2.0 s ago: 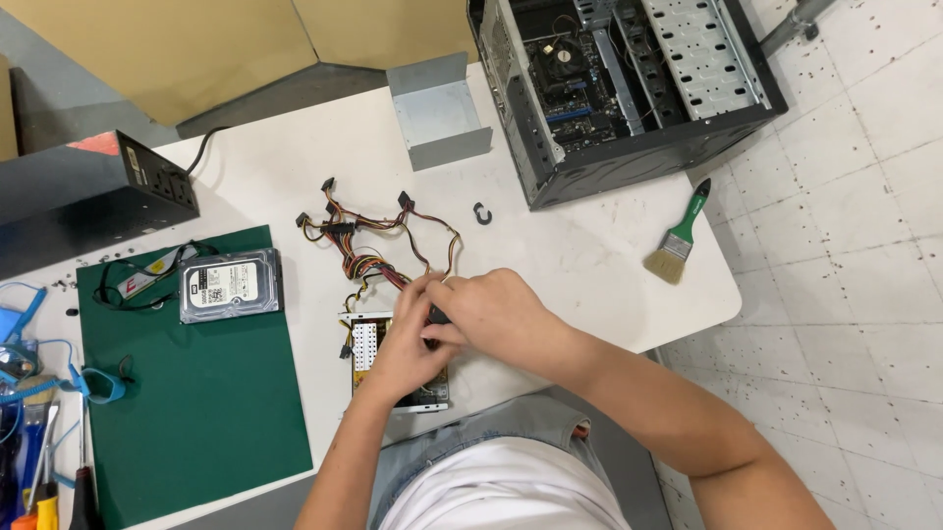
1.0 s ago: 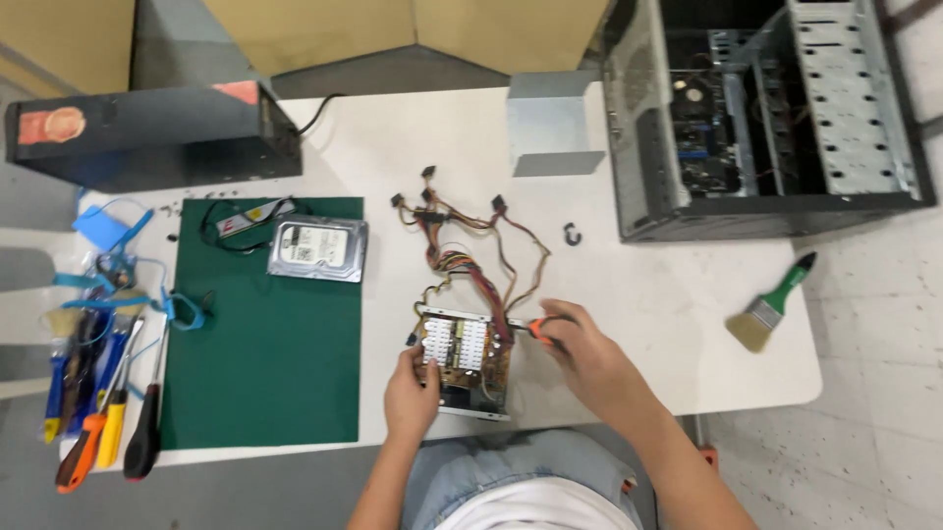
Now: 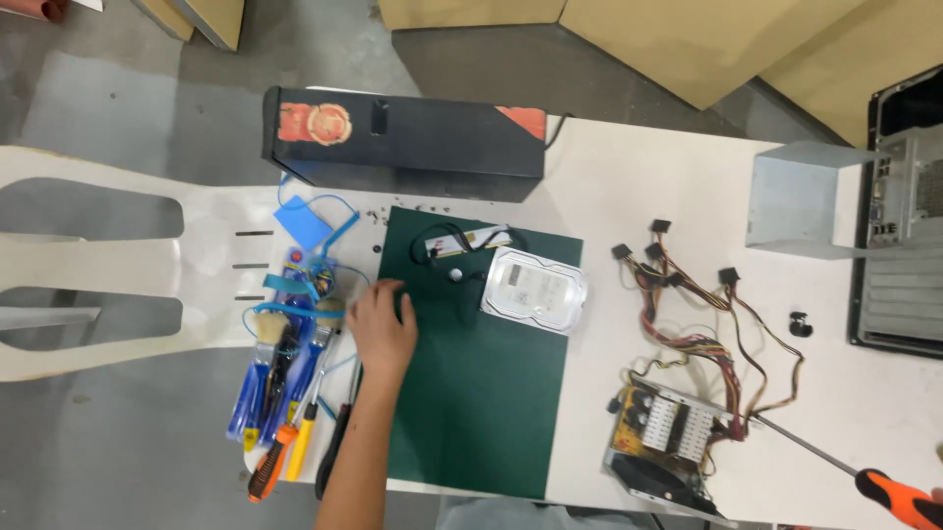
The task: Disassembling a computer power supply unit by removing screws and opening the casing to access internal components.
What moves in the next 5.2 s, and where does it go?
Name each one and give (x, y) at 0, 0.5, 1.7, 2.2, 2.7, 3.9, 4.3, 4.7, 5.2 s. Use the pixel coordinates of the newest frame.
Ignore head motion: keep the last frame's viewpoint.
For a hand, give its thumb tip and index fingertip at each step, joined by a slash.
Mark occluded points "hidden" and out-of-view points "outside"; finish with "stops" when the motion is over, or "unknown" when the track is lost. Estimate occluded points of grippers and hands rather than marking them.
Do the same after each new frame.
orange and black long screwdriver: (697, 454) (603, 440) (572, 418) (563, 407) (573, 406) (685, 439) (792, 488) outside (834, 498)
small screw: hidden hidden hidden hidden hidden (413, 266) (528, 370) (683, 428) hidden
left hand: (405, 298)/(401, 287) (387, 236)/(384, 219) (422, 221)/(419, 204) (409, 221)/(405, 212) (408, 219)/(391, 209) (403, 264)/(415, 265) (519, 370)/(528, 365) (683, 440)/(680, 411) (667, 458)/(639, 421)

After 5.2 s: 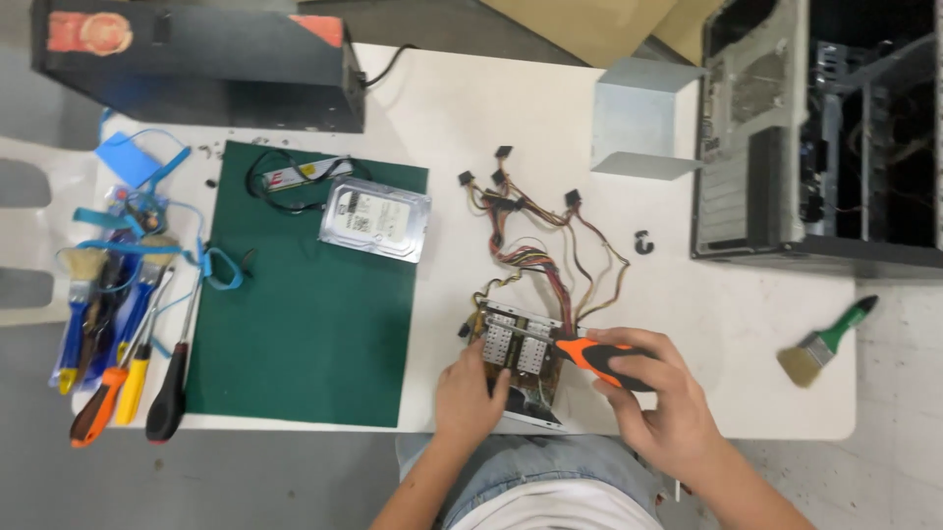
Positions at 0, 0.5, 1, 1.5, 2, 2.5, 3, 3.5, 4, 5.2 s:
orange and black long screwdriver: (572, 349) (495, 320) (504, 327) (500, 325) (500, 324) (498, 316) (496, 316) (497, 305) (492, 309) (305, 345)
open power supply unit with cables: (520, 362) (515, 364) (514, 364) (515, 363) (508, 368) (502, 365) (502, 365) (502, 365) (502, 365) (492, 368)
left hand: (503, 369)/(482, 339) (502, 375)/(483, 342) (501, 373)/(482, 342) (501, 371)/(482, 340) (512, 354)/(497, 298) (512, 336)/(520, 297) (506, 339)/(512, 300) (491, 330)/(509, 265) (491, 336)/(509, 253) (275, 347)/(284, 344)
right hand: (609, 378)/(616, 361) (529, 342)/(524, 325) (534, 353)/(525, 343) (526, 348)/(523, 336) (500, 339)/(551, 326) (490, 330)/(527, 304) (496, 343)/(513, 303) (510, 351)/(504, 318) (515, 351)/(505, 314) (549, 381)/(564, 364)

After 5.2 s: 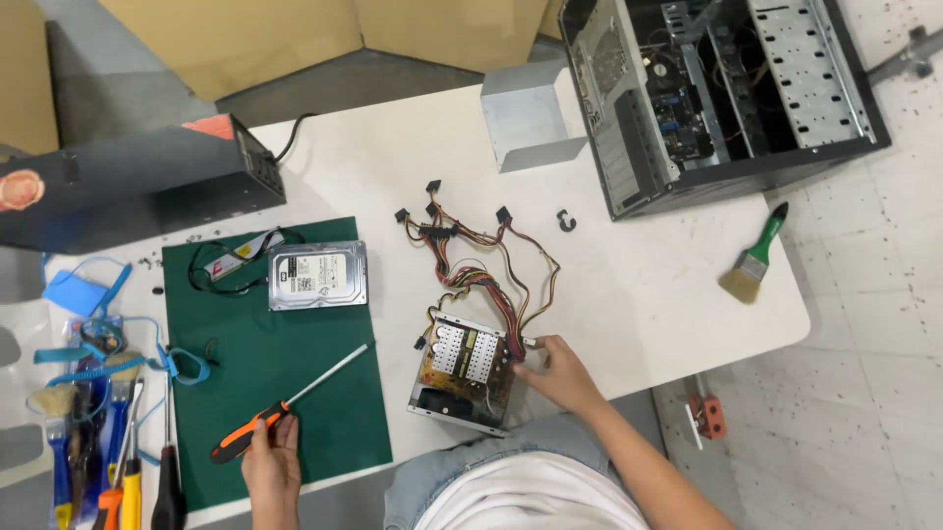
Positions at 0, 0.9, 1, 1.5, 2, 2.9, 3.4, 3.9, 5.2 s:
orange and black long screwdriver: (283, 408) (285, 367) stops
open power supply unit with cables: (467, 374) (480, 383) (492, 390) (500, 399) (493, 394) (512, 395) (508, 387) (497, 393) (488, 391)
black C-shaped cable grommet: (566, 221) (566, 221) (566, 221) (566, 221) (566, 221) (566, 221) (566, 221) (560, 226) (570, 365)
left hand: (258, 419)/(267, 414) (459, 424)/(448, 404) (478, 436)/(468, 416) (449, 347)/(452, 346) (452, 278)/(434, 260) (541, 336)/(531, 343) (529, 384)/(538, 359) (502, 412)/(497, 400) (478, 347)/(485, 312)
right hand: (517, 367)/(529, 348) (506, 354)/(509, 354) (514, 348)/(521, 354) (520, 355)/(530, 363) (510, 350)/(521, 360) (531, 330)/(525, 346) (548, 298)/(554, 303) (561, 234)/(555, 221) (556, 371)/(559, 355)

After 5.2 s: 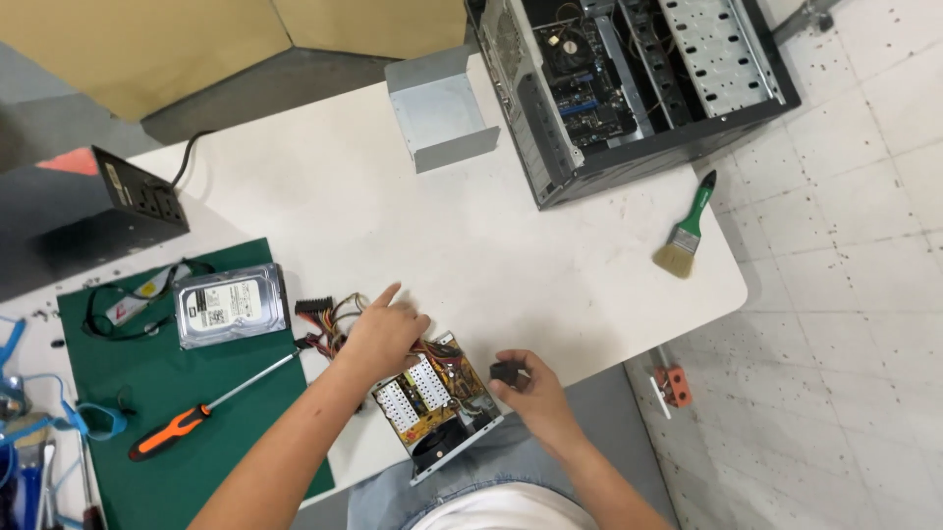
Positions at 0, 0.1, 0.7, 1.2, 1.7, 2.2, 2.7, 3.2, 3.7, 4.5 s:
black C-shaped cable grommet: (507, 371) (493, 368) (453, 366) (445, 351) (443, 346) (442, 346) (442, 350) (439, 345) (445, 343) (452, 337)
left hand: (416, 360)/(420, 323) (408, 359)/(412, 332) (445, 436)/(430, 390) (437, 436)/(429, 390) (437, 436)/(429, 388) (423, 422)/(419, 381) (415, 433)/(378, 383) (394, 425)/(389, 402) (404, 377)/(416, 357) (384, 333)/(385, 325)
right hand: (491, 380)/(496, 361) (478, 380)/(485, 360) (447, 373)/(458, 357) (436, 360)/(448, 336) (434, 366)/(449, 334) (451, 368)/(432, 360) (479, 357)/(458, 351) (440, 350)/(443, 340) (453, 348)/(448, 338) (457, 345)/(451, 337)

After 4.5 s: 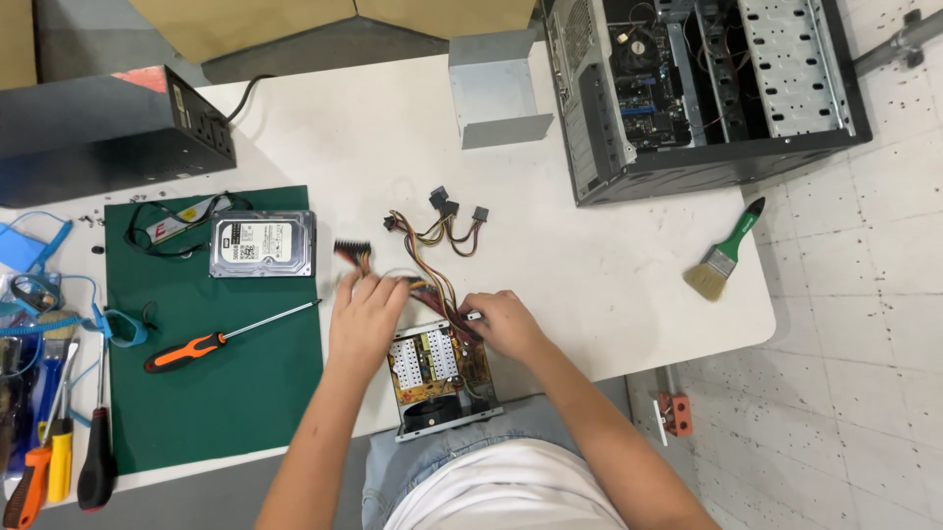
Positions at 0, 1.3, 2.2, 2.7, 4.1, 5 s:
left hand: (400, 298)/(402, 290) (473, 309)/(468, 303) (461, 321)/(461, 313) (455, 319)/(459, 305) (460, 314)/(460, 307) (460, 311)/(459, 305)
right hand: (467, 324)/(463, 316) (467, 337)/(471, 320) (461, 344)/(474, 320) (462, 368)/(461, 344) (430, 349)/(452, 335) (438, 337)/(441, 339)

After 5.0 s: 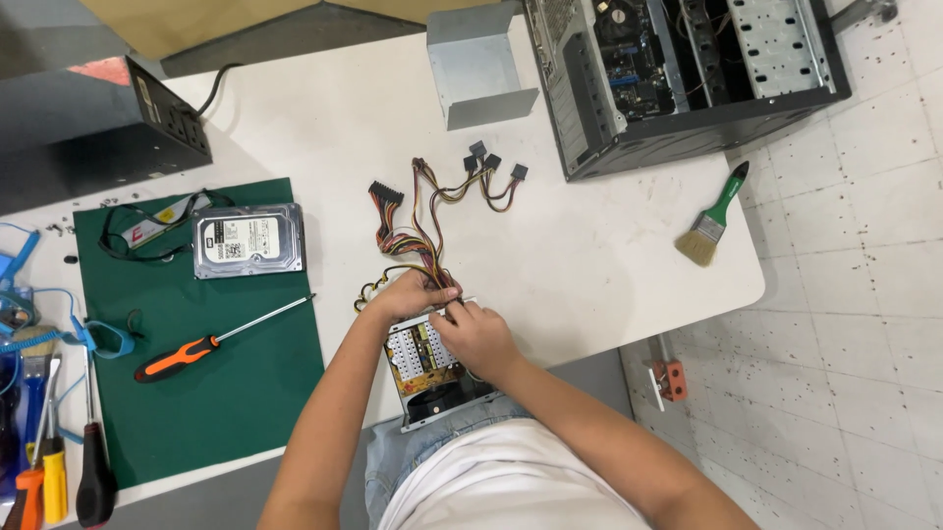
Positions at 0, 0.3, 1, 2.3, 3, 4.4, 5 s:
open power supply unit with cables: (438, 365) (437, 365) (456, 362) (463, 359) (462, 358) (437, 321) (425, 326)
left hand: (461, 291)/(459, 285) (460, 291)/(458, 285) (457, 283)/(455, 280) (462, 283)/(457, 288) (461, 284)/(457, 286) (257, 400)/(258, 390) (450, 174)/(454, 143)
right hand: (441, 318)/(444, 320) (446, 314)/(448, 321) (458, 313)/(472, 307) (460, 306)/(467, 305) (460, 303)/(473, 303) (453, 260)/(453, 277) (536, 315)/(536, 304)

